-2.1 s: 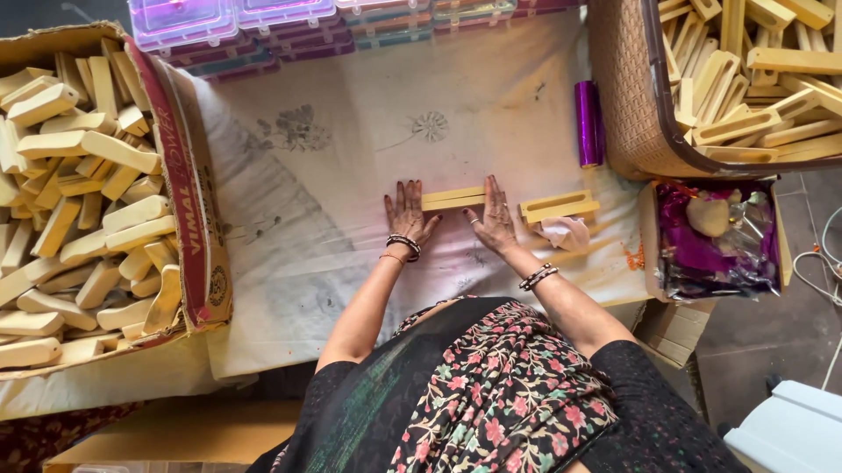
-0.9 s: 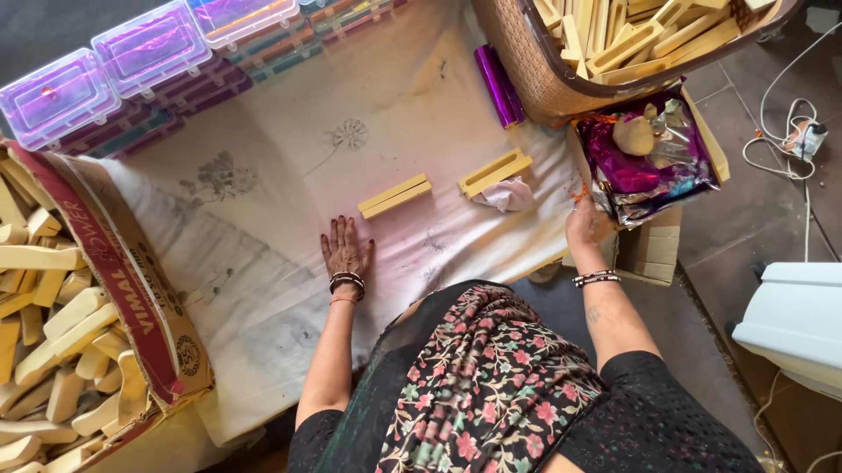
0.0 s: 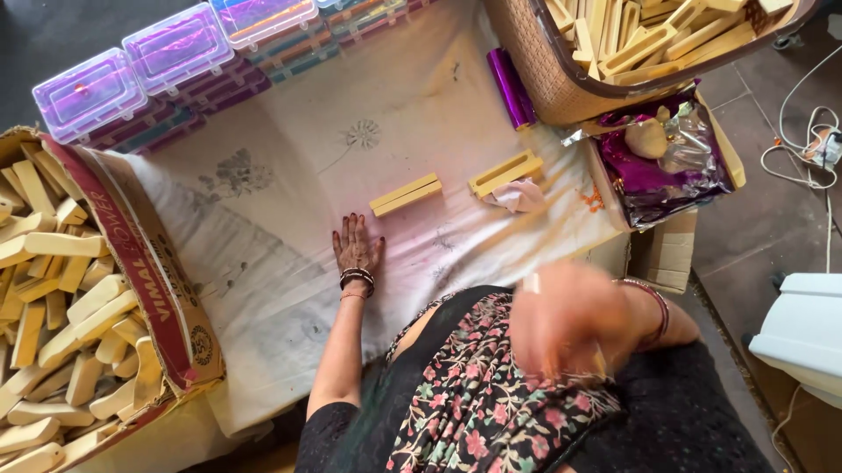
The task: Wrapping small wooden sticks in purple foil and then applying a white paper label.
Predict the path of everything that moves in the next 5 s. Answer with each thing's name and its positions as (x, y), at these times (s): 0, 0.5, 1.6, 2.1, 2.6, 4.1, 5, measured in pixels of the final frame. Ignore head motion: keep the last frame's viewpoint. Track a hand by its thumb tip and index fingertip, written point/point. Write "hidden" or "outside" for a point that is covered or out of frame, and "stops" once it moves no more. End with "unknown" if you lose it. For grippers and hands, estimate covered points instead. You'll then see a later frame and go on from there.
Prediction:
round beige stone: (646, 138) (646, 138) (646, 138) (646, 138) (646, 138) (669, 145) (674, 141)
crumpled pale pink cloth: (517, 196) (517, 196) (497, 202) (498, 205) (508, 204) stops
left hand: (381, 241)/(360, 215) (379, 242)/(363, 216) (379, 250)/(355, 233) (377, 251)/(356, 234) (374, 249)/(353, 233) (596, 181)/(596, 175) (602, 183)/(593, 188)
right hand: (558, 364)/(555, 370) outside/(624, 441) (511, 216)/(511, 198) (516, 226)/(510, 208) (622, 152)/(623, 151) (649, 175)/(649, 175) (639, 171)/(665, 141)

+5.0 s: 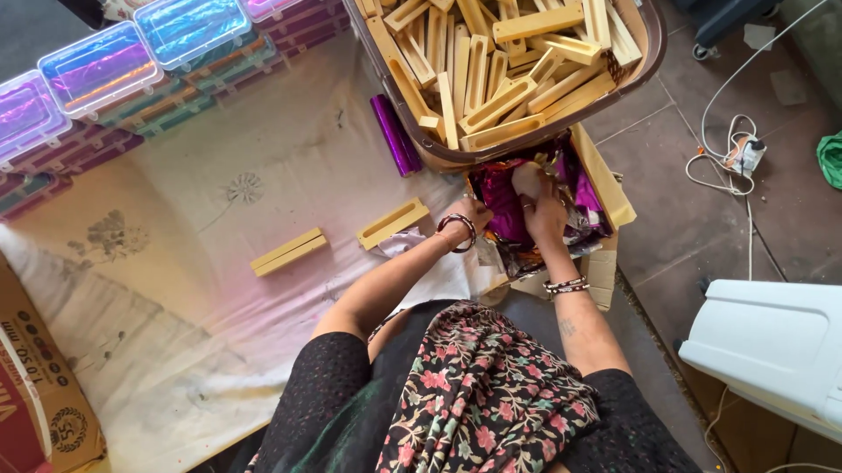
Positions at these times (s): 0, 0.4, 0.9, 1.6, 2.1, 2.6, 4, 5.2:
pair of yellow wooden sticks: (288, 251) (288, 251) (288, 251) (288, 251) (288, 251) (304, 230) (325, 193) (325, 193)
purple and silver foil sheet: (505, 206) (508, 210) (474, 213) (227, 260) (170, 309) (264, 297) (295, 261) (280, 232)
round beige stone: (528, 180) (532, 184) (525, 182) (418, 228) stops
left hand: (489, 214)/(485, 218) (488, 210)/(482, 212) (449, 209)/(452, 216) (220, 277)/(223, 290) (206, 325)/(206, 333) (302, 316)/(284, 299) (295, 277)/(280, 257) (318, 278)/(313, 254)
right hand: (524, 198)/(542, 168) (528, 202)/(544, 165) (526, 203)/(535, 162) (394, 235)/(388, 225) (324, 287)/(304, 268) (315, 245)/(291, 220) (322, 253)/(302, 241) (307, 274)/(307, 260)

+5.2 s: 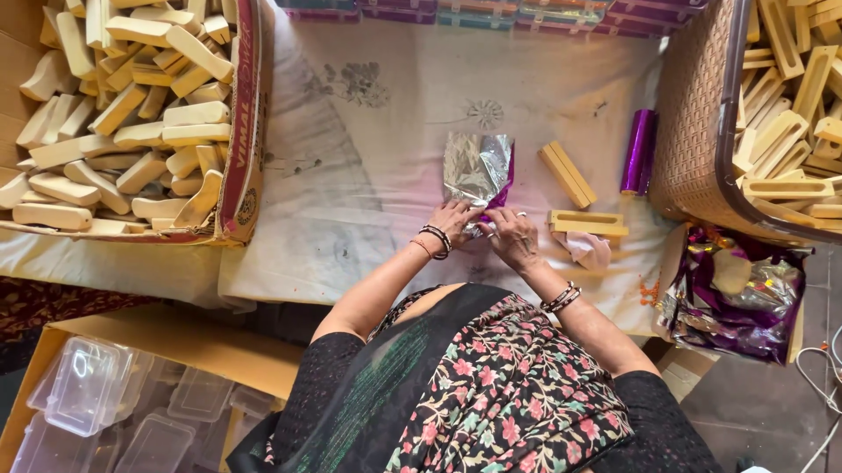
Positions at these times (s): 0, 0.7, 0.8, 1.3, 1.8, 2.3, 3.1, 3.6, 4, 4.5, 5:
pair of yellow wooden sticks: (567, 175) (567, 175) (567, 175) (567, 175) (567, 175) (567, 175) (567, 175) (567, 175) (564, 175) (510, 167) (481, 199)
left hand: (474, 234)/(482, 212) (470, 240)/(485, 220) (469, 239)/(486, 219) (472, 240)/(485, 221) (457, 249)/(472, 230) (497, 244)/(505, 216) (470, 222)/(481, 196) (472, 244)/(485, 223) (467, 243)/(482, 230) (469, 244)/(498, 238) (475, 238)/(488, 226)
right hand: (481, 228)/(488, 217) (501, 227)/(508, 222) (502, 229)/(504, 216) (525, 211)/(516, 202) (486, 228)/(483, 203) (482, 251)/(484, 211) (473, 251)/(480, 213) (532, 189)/(536, 179) (559, 184)/(577, 166) (516, 183)/(522, 162) (493, 209)/(492, 191)

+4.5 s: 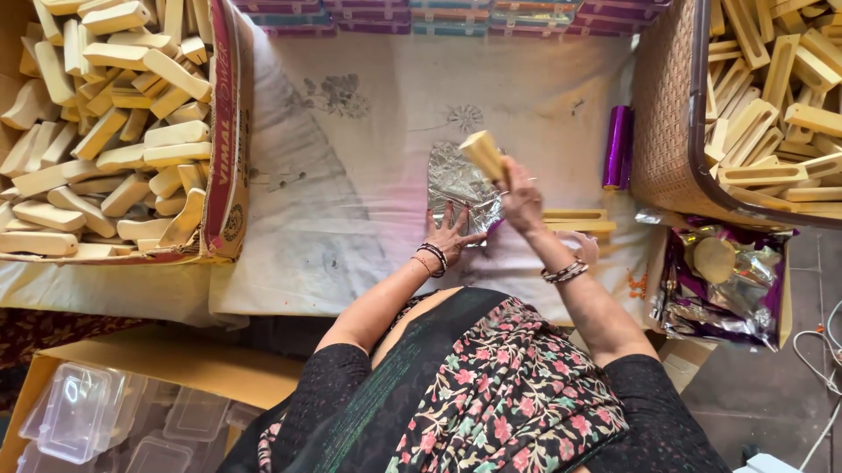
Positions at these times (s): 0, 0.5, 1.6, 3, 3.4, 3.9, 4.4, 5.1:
pair of yellow wooden sticks: (491, 162) (465, 196) (466, 210) hidden hidden hidden hidden hidden
left hand: (458, 242)/(486, 234) (464, 236)/(476, 223) (463, 237)/(459, 204) (444, 194)/(442, 190) (443, 189)/(443, 180) (451, 206)/(461, 194) (452, 211)/(461, 195) (448, 200)/(449, 186)
right hand: (500, 179)/(504, 157) (480, 206)/(477, 188) (491, 224)/(475, 200) (489, 201)/(489, 194) (490, 198)/(488, 194) (496, 193)/(495, 192) (487, 201)/(489, 187) (491, 200)/(485, 185)

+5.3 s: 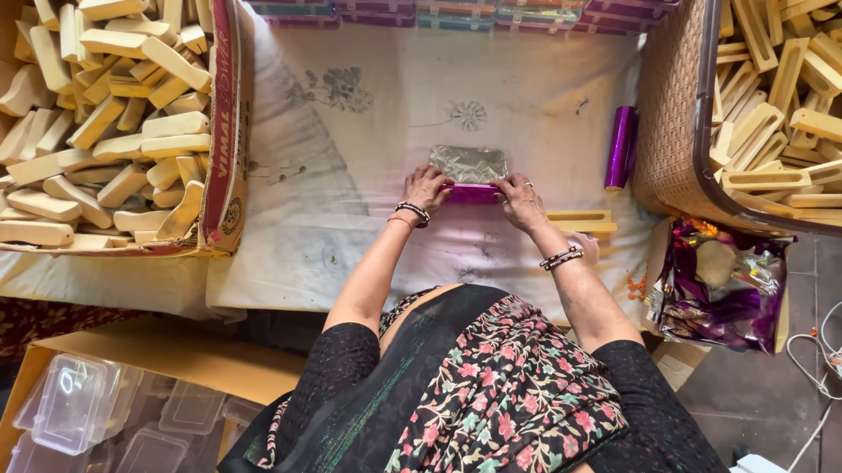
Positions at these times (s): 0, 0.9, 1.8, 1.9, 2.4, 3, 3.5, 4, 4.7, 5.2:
purple and silver foil sheet: (470, 183) (469, 180) (470, 190) (469, 190) (467, 200) (467, 200) (468, 200) (467, 183) (471, 182) (463, 184)
left hand: (451, 192)/(453, 182) (446, 203)/(453, 181) (445, 193)/(451, 184) (448, 194)/(451, 188) (443, 205)/(446, 187) (445, 199)/(451, 184) (442, 207)/(452, 188) (443, 190)/(440, 166) (462, 198)/(472, 180) (457, 195)/(463, 179)
right hand: (495, 196)/(490, 182) (491, 206)/(490, 184) (498, 201)/(486, 191) (496, 200)/(487, 191) (498, 213)/(486, 196) (495, 203)/(487, 192) (495, 214)/(489, 193) (499, 201)/(485, 197) (505, 198)/(483, 200) (494, 200)/(480, 189)

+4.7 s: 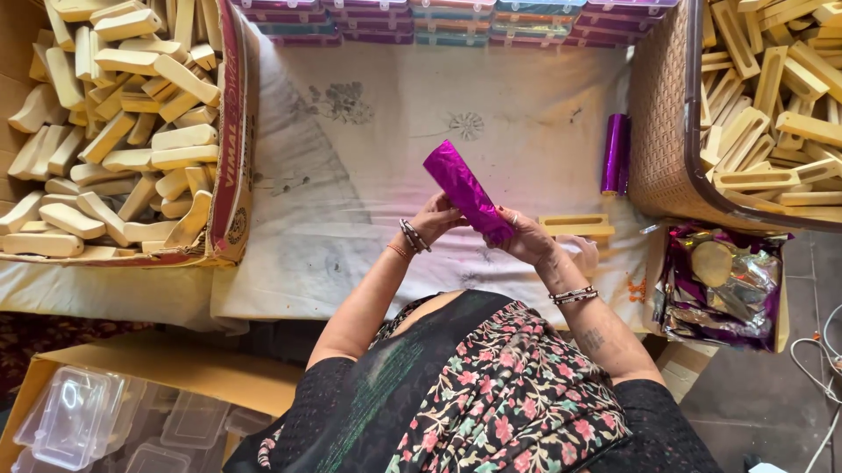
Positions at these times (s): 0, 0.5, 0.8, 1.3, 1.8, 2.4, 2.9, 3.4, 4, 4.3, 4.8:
purple and silver foil sheet: (467, 193) (460, 195) (450, 190) (458, 199) (478, 197) (596, 147) (606, 154) (481, 193) (468, 213) (468, 213) (523, 166)
left hand: (459, 209)/(468, 191) (454, 206)/(460, 190) (456, 195)/(453, 187) (442, 183)/(443, 173) (441, 191)/(434, 182) (431, 221)/(429, 209) (429, 219)/(430, 209) (434, 207)/(427, 186) (442, 217)/(445, 209) (441, 218)/(441, 217) (430, 234)/(424, 207)
right hand: (501, 208)/(479, 211) (490, 210)/(477, 199) (473, 223)/(476, 194) (484, 225)/(481, 203) (502, 224)/(505, 199) (595, 172)/(592, 170) (604, 177)/(607, 175) (512, 204)/(514, 186) (495, 225)/(489, 206) (493, 226)/(489, 205) (536, 194)/(543, 176)

